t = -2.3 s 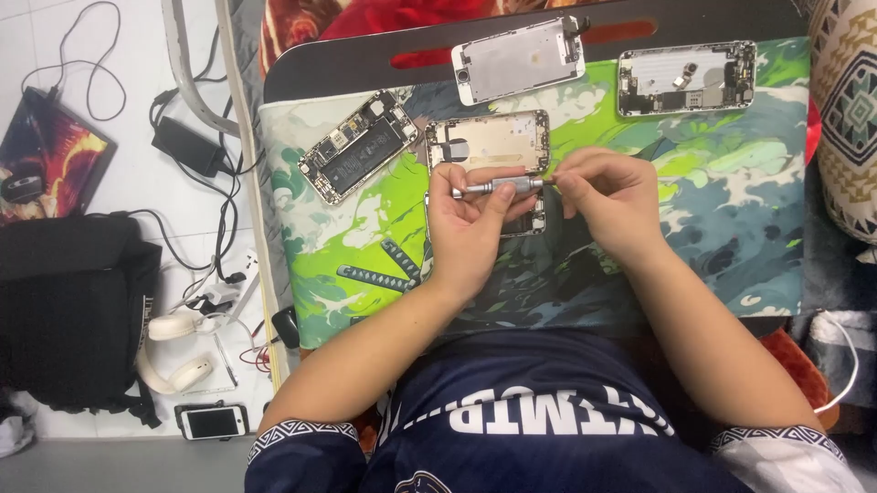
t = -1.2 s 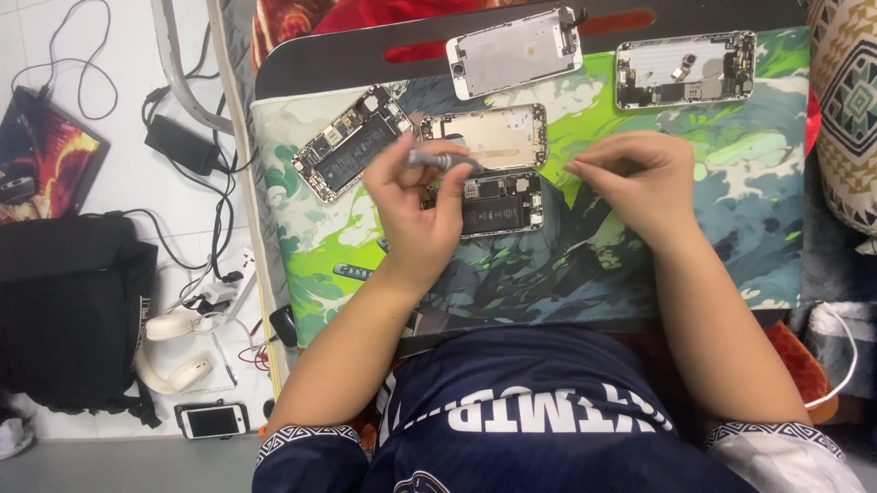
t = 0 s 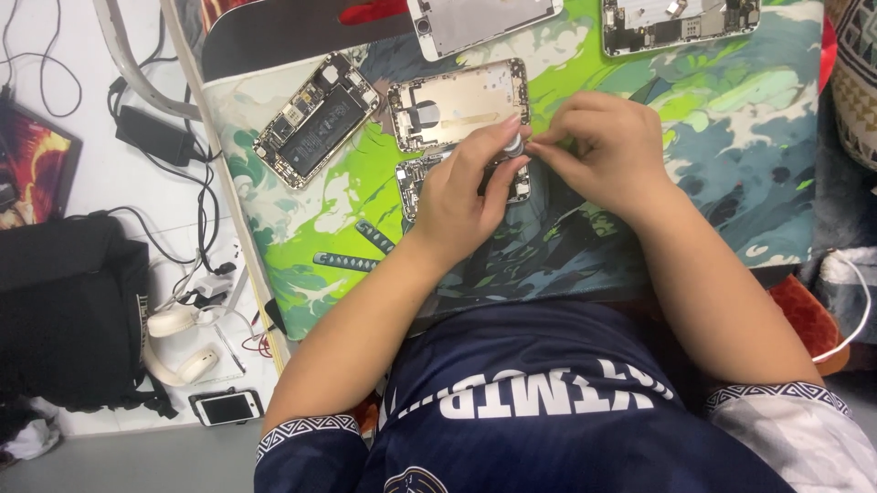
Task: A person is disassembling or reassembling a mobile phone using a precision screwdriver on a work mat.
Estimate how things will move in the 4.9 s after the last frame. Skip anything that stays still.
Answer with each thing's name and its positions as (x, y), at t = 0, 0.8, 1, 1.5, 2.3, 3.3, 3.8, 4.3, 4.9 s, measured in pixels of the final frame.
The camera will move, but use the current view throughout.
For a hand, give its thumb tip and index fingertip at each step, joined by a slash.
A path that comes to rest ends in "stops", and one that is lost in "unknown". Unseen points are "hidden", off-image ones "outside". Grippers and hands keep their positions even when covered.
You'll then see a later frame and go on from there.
silver precision screwdriver: (513, 147) (528, 156) (529, 167) (524, 160) (513, 149) (508, 151) (508, 163) (511, 160) (519, 163)
left hand: (520, 157)/(518, 118) (530, 169)/(548, 147) (505, 198)/(554, 173) (502, 197)/(548, 158) (516, 162)/(514, 138) (520, 168)/(492, 142) (517, 177)/(509, 149) (519, 175)/(513, 146) (519, 177)/(523, 153)
right hand: (539, 137)/(544, 139) (555, 140)/(567, 154) (531, 137)/(549, 148) (527, 140)/(547, 150) (526, 141)/(547, 147) (529, 151)/(540, 148) (529, 144)/(532, 143) (525, 151)/(545, 155) (525, 148)/(541, 154)

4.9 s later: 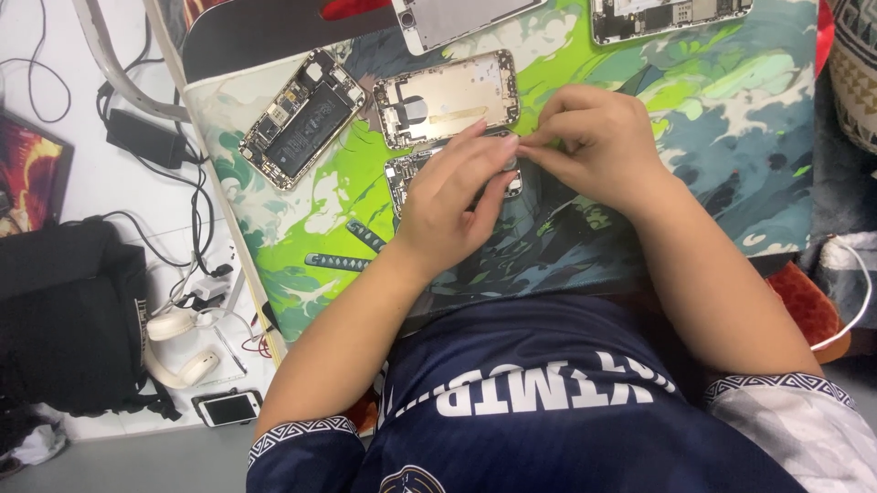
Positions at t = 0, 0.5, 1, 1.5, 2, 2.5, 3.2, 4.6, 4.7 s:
silver precision screwdriver: (508, 159) (512, 160) (515, 161) (484, 143) (495, 153) (484, 147) (508, 155) (535, 172) (532, 171)
left hand: (509, 173)/(511, 148) (492, 207)/(536, 182) (516, 175)/(531, 157) (491, 157)/(460, 114) (505, 165)/(489, 136) (492, 159)/(466, 118) (512, 166)/(516, 130) (526, 179)/(543, 162) (508, 189)/(538, 165)
right hand: (516, 142)/(533, 147) (535, 133)/(554, 153) (526, 138)/(534, 149) (512, 148)/(519, 152) (515, 149)/(520, 153) (513, 151)/(517, 151) (524, 139)/(531, 140) (544, 142)/(558, 153) (541, 139)/(552, 151)

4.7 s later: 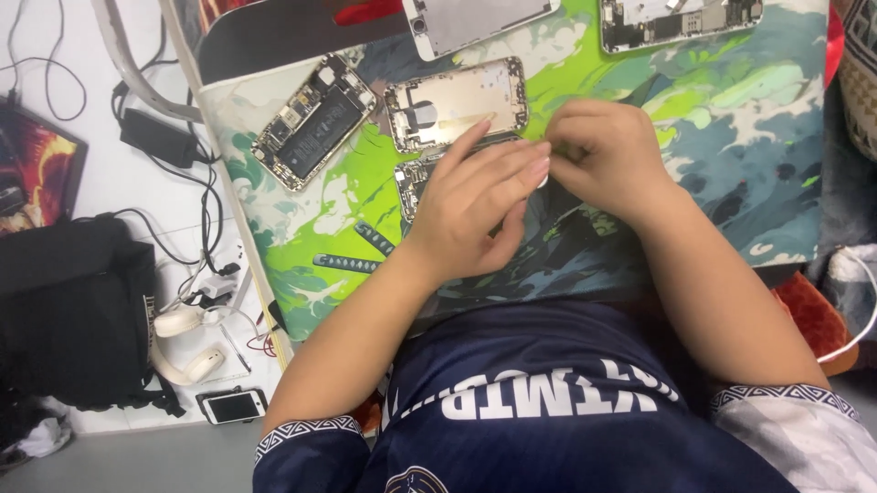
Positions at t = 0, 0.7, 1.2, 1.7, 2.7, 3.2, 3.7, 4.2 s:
silver precision screwdriver: (540, 177) (514, 173) (495, 153) (497, 149) (539, 186) (534, 182) (527, 168) (523, 165)
left hand: (516, 194)/(546, 171) (513, 196)/(555, 169) (514, 170)/(495, 125) (509, 169)/(488, 118) (524, 203)/(554, 185) (509, 207)/(550, 175) (522, 187)/(539, 149) (525, 180)/(519, 154)
right hand: (548, 145)/(559, 158) (525, 153)/(547, 158) (531, 143)/(548, 153) (530, 142)/(537, 146) (532, 149)/(543, 152) (532, 145)/(542, 151) (537, 142)/(545, 153) (527, 145)/(549, 157)

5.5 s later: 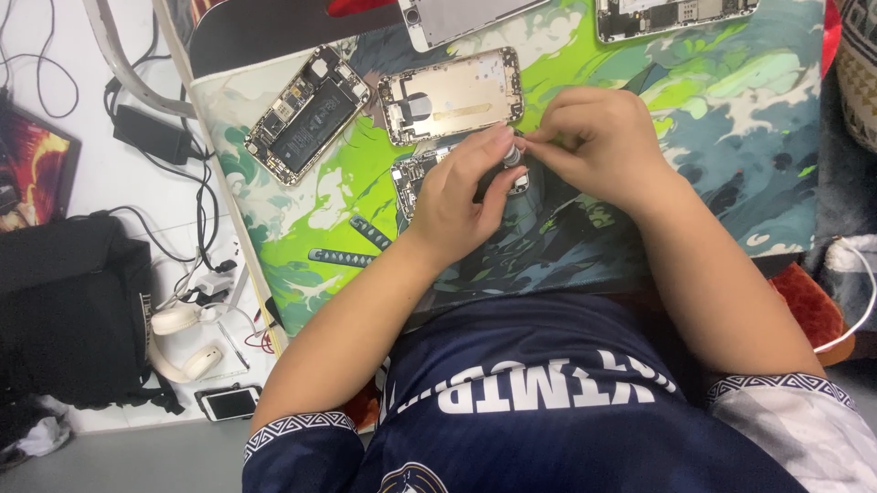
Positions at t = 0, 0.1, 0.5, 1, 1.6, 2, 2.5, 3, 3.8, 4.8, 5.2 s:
silver precision screwdriver: (513, 155) (510, 154) (518, 162) (528, 177) (519, 159) (513, 158) (526, 179) (522, 162) (522, 156) (503, 145) (507, 154)
left hand: (518, 171)/(506, 143) (518, 172)/(505, 139) (521, 176)/(516, 152) (500, 202)/(533, 174) (521, 171)/(523, 145) (520, 171)/(516, 145) (509, 202)/(550, 194) (504, 191)/(546, 159) (522, 166)/(528, 140) (513, 163)/(502, 122) (516, 170)/(504, 136)

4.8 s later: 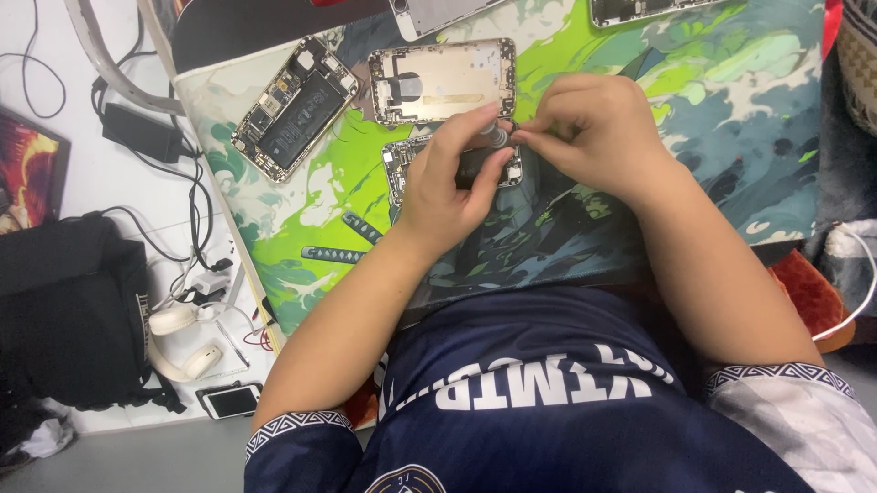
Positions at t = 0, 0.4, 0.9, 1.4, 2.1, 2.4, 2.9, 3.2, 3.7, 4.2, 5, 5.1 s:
silver precision screwdriver: (496, 136) (500, 145) (531, 161) (515, 150) (482, 132) (474, 132) (470, 135) (442, 134) (463, 135) (495, 154) (503, 159) (503, 159)
left hand: (507, 154)/(494, 112) (509, 162)/(496, 127) (502, 179)/(540, 151) (518, 163)/(516, 134) (495, 151)/(462, 111) (489, 145)/(443, 107) (486, 151)/(428, 123) (463, 148)/(410, 112) (485, 149)/(462, 105) (505, 168)/(496, 137) (505, 172)/(504, 144) (506, 174)/(508, 146)
right hand: (512, 132)/(538, 137) (508, 131)/(538, 140) (541, 125)/(558, 142) (521, 126)/(556, 141) (507, 150)/(517, 140) (517, 134)/(523, 133) (511, 134)/(514, 132) (522, 118)/(519, 121) (515, 127)/(523, 132) (508, 138)/(538, 141) stops

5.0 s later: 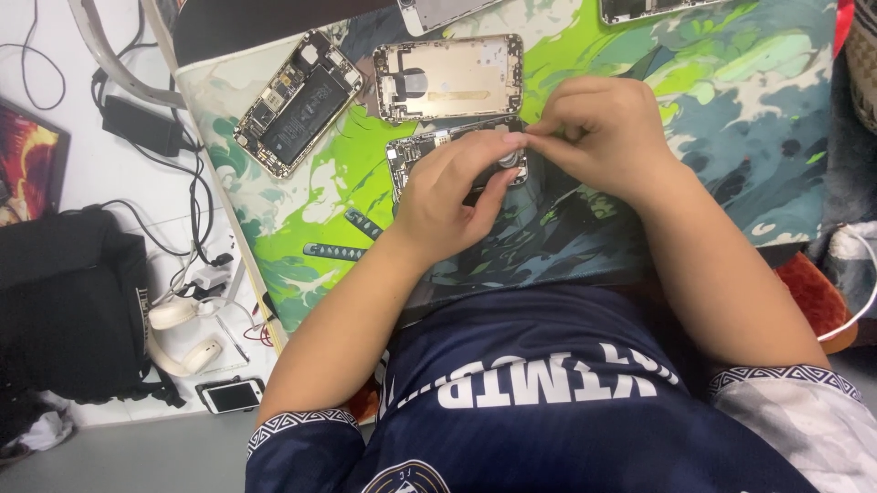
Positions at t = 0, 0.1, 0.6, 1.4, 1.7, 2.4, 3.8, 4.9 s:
silver precision screwdriver: (510, 157) (510, 158) (520, 176) (469, 130) (501, 149) (521, 171) (483, 137) (509, 168)
left hand: (512, 171)/(511, 142) (513, 172)/(516, 145) (497, 212)/(542, 187) (484, 148)/(455, 105) (511, 167)/(501, 130) (497, 193)/(531, 164) (499, 150)/(459, 113) (522, 179)/(520, 149)
right hand: (518, 131)/(546, 141) (518, 132)/(549, 142) (521, 128)/(566, 143) (518, 139)/(531, 132) (512, 139)/(533, 138) (526, 130)/(539, 142) (517, 138)/(527, 141) (527, 124)/(537, 129)

